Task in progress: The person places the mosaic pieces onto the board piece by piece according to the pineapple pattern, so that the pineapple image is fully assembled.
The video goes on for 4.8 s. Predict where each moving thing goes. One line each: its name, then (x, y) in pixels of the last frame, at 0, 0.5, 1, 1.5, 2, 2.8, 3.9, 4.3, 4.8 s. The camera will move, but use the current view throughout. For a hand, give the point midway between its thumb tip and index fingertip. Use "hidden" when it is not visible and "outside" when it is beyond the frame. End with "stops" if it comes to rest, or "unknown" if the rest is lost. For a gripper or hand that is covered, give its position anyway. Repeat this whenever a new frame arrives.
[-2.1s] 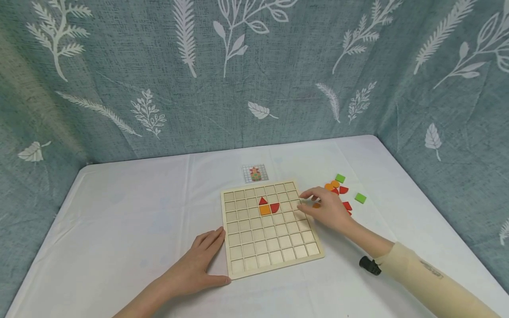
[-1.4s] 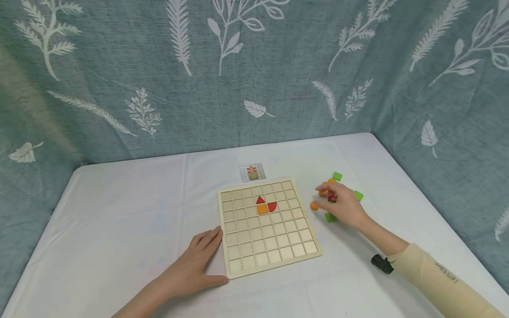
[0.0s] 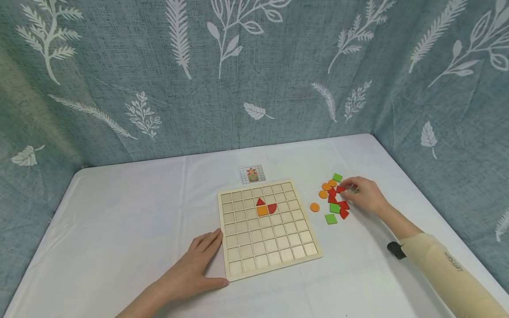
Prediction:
red quarter-circle piece: (340, 189) (339, 190) (339, 190) (339, 190) (329, 187) (283, 192) (253, 210) stops
right hand: (329, 189) (328, 190) (328, 191) (328, 191) (318, 189) (274, 195) (245, 212) stops

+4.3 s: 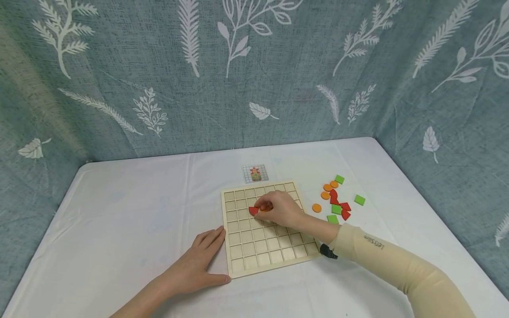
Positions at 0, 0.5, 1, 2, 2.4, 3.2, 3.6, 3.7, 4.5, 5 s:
orange circle piece: (317, 208) (317, 208) (317, 208) (317, 208) (317, 208) (317, 208) (316, 207) (316, 207) (312, 205) (292, 206)
right hand: (245, 211) (246, 210) (247, 211) (267, 203) (284, 200) (307, 202) (306, 206) (305, 206) (299, 205) (280, 206)

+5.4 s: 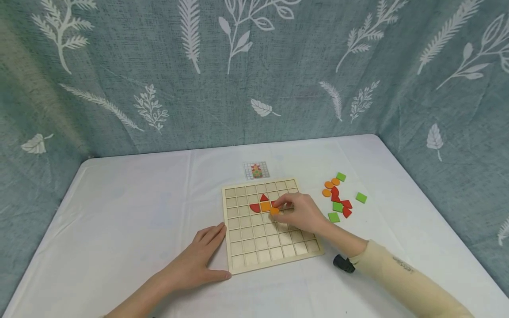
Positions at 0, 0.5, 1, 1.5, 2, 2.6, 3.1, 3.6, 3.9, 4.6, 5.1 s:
right hand: (263, 211) (257, 216) (256, 216) (257, 216) (257, 216) (257, 216) (257, 215) (293, 194) (322, 188) stops

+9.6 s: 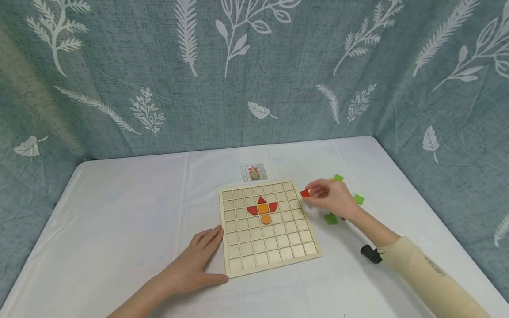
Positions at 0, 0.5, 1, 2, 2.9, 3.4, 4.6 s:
red quarter-circle piece: (305, 193) (283, 209) (276, 216) stops
right hand: (294, 195) (272, 211) (266, 215) stops

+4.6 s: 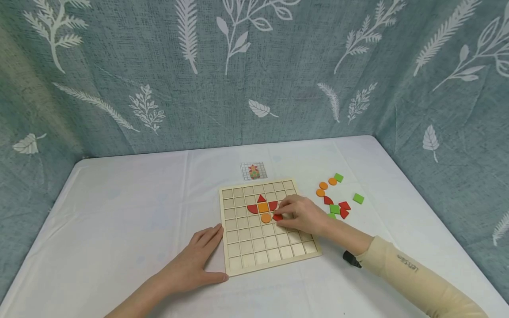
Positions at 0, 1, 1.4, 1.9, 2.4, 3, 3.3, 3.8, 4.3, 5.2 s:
right hand: (265, 218) (263, 213) (272, 208) (307, 197) (316, 199) (314, 199) (313, 199) (315, 200) (313, 197) (309, 199)

